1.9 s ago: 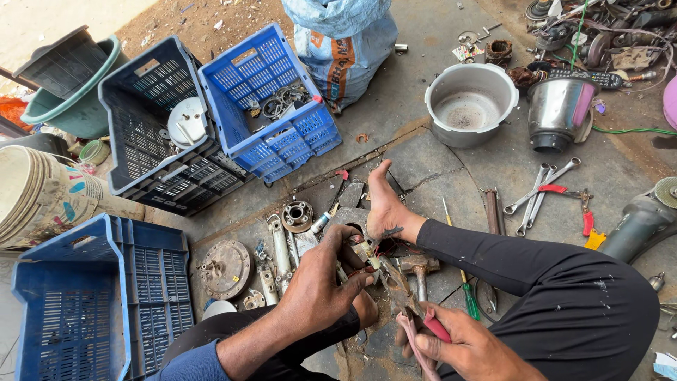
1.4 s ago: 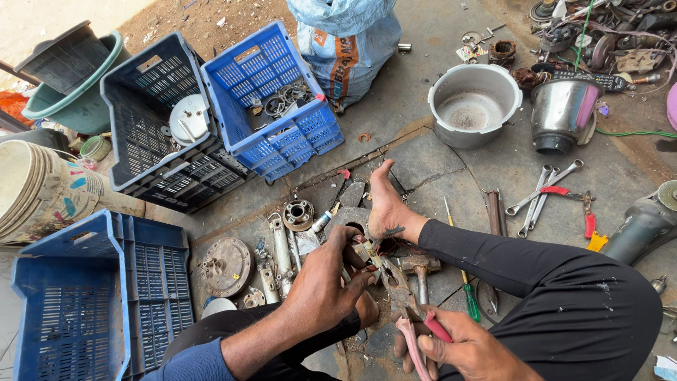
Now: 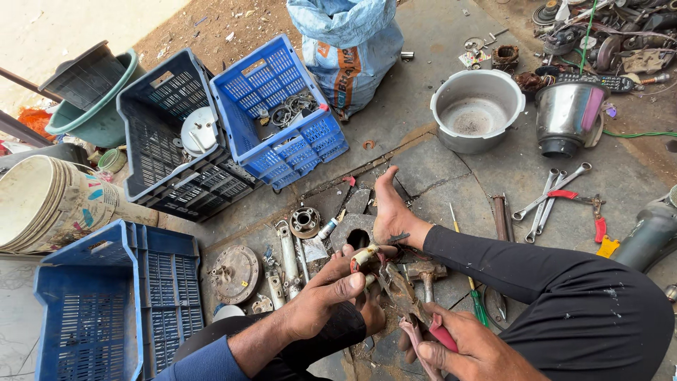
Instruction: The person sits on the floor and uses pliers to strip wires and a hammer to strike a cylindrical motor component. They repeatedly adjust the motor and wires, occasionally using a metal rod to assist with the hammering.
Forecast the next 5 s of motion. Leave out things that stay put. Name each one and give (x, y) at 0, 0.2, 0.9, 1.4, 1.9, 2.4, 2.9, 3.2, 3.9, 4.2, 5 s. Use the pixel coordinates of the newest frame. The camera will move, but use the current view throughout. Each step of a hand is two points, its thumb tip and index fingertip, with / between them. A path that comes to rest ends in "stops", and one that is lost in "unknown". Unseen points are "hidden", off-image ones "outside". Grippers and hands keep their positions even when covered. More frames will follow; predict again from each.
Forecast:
red and pink handled pliers: (416, 315) (411, 315) (407, 315) (409, 316) (411, 314) (408, 315) (410, 321) (413, 321) (405, 324) (407, 320) (425, 297)
small motor stator with copper coils: (365, 267) (364, 269) (365, 274) (369, 276) (368, 277) (368, 276) (368, 277) (369, 278) (370, 280) (356, 276) (356, 271)
left hand: (363, 278)/(388, 255) (362, 279)/(383, 251) (367, 288)/(389, 255) (372, 295)/(387, 259) (362, 283)/(385, 259) (360, 283)/(391, 258) (375, 304)/(380, 248) (379, 308)/(380, 252) (374, 297)/(379, 252) (353, 287)/(373, 258) (366, 267)/(377, 262)
right hand: (422, 348)/(405, 322) (417, 349)/(400, 323) (412, 344)/(395, 319) (410, 340)/(401, 320) (411, 334)/(398, 320) (418, 344)/(412, 308) (421, 355)/(403, 335) (417, 350)/(399, 330) (411, 354)/(392, 333) (414, 355)/(394, 340) (433, 329)/(431, 288)

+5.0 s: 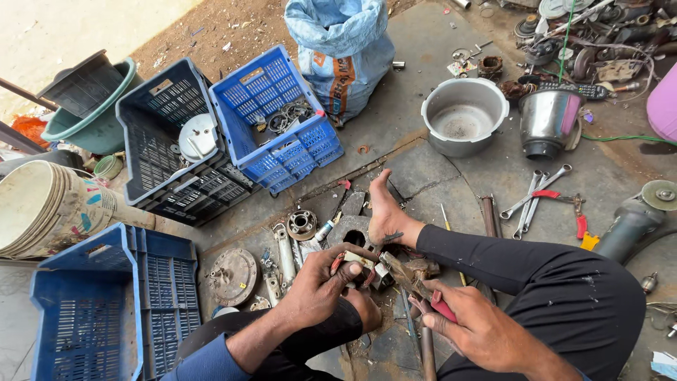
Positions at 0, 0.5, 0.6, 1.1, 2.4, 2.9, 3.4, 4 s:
red and pink handled pliers: (420, 294) (417, 304) (417, 304) (407, 315) (409, 329) (408, 326) (408, 266) (407, 316)
small motor stator with copper coils: (354, 268) (356, 272) (357, 272) (366, 269) (370, 285) (370, 291) (364, 280) (359, 271)
left hand: (364, 264)/(374, 259) (367, 267)/(372, 261) (368, 267)/(373, 261) (365, 276)/(377, 246) (368, 309)/(378, 254) (382, 314)/(369, 268) (361, 256)/(377, 289) (353, 265)/(377, 254)
right hand: (428, 324)/(426, 285) (426, 330)/(419, 296) (428, 331)/(418, 301) (413, 339)/(399, 334) (420, 351)/(403, 351) (407, 353)/(405, 351) (408, 267)/(406, 252) (405, 335)/(404, 337)

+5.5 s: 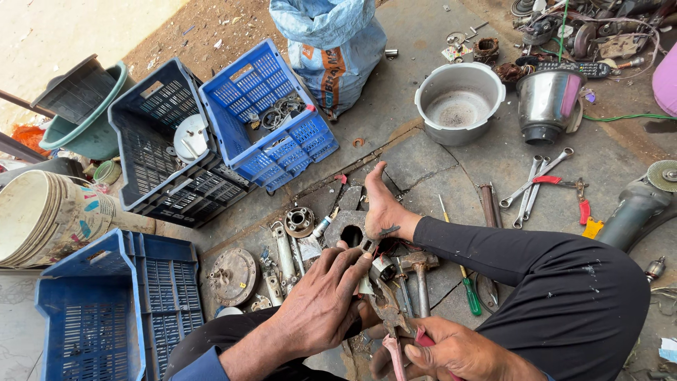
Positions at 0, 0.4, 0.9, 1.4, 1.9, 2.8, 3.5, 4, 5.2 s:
red and pink handled pliers: (397, 324) (401, 326) (390, 343) (397, 340) (403, 337) (412, 320) (400, 285) (427, 253) (413, 259)
small motor stator with copper coils: (362, 286) (359, 287) (358, 317) (355, 323) (337, 307) (367, 265) (349, 254) (356, 271) (369, 260)
left hand: (360, 306)/(365, 254) (359, 306)/(365, 253) (380, 335)/(373, 314) (365, 347)/(355, 338) (339, 333)/(353, 294) (363, 295)/(377, 245) (356, 250)/(372, 237) (356, 266)/(363, 253) (355, 249)/(376, 257)
right hand: (359, 178)/(374, 178) (351, 206)/(381, 178) (353, 208)/(383, 175) (355, 213)/(380, 175) (355, 203)/(392, 175) (366, 183)/(386, 170) (401, 306)/(409, 296) (403, 288)/(404, 263) (376, 276)/(384, 265)

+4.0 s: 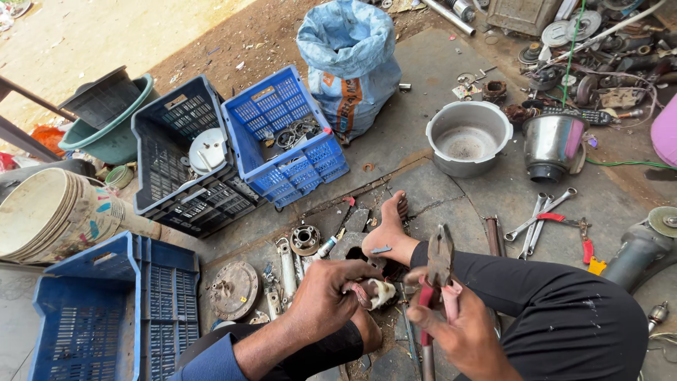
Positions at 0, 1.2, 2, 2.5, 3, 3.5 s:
red and pink handled pliers: (438, 280) (424, 285) (431, 269) (453, 222) (419, 254) (476, 212)
small motor stator with copper coils: (369, 292) (382, 282) (373, 281) (374, 270) (377, 273) (369, 263)
left hand: (370, 287)/(378, 275) (371, 270)/(389, 280) (377, 275)/(375, 271) (374, 278)/(380, 267) (374, 281)/(378, 268) (370, 283)/(376, 253)
right hand: (413, 313)/(414, 289) (387, 299)/(395, 289) (404, 287)/(408, 273) (422, 242)/(426, 234) (400, 278)/(402, 258) (447, 231)/(458, 218)

